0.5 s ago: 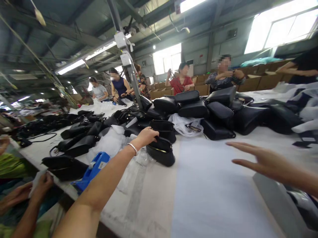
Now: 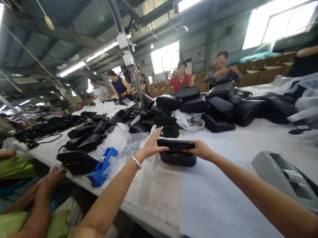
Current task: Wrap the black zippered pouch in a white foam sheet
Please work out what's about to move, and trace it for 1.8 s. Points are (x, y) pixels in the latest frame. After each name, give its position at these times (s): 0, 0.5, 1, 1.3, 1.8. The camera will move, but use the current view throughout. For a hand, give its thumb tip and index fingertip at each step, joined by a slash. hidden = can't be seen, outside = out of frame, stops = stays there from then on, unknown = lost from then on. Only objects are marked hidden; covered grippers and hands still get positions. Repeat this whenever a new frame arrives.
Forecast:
black zippered pouch: (177, 150) (194, 160) (210, 170) (212, 171) (211, 185)
white foam sheet: (219, 192) (219, 192) (219, 192) (222, 200) (220, 221)
left hand: (169, 149)/(163, 128) (170, 167)/(175, 155) (190, 196)/(195, 185) (200, 230)/(207, 232) (189, 196)/(187, 177)
right hand: (183, 150)/(182, 146) (213, 158)/(203, 151) (253, 213)/(233, 194) outside (258, 216)/(252, 199)

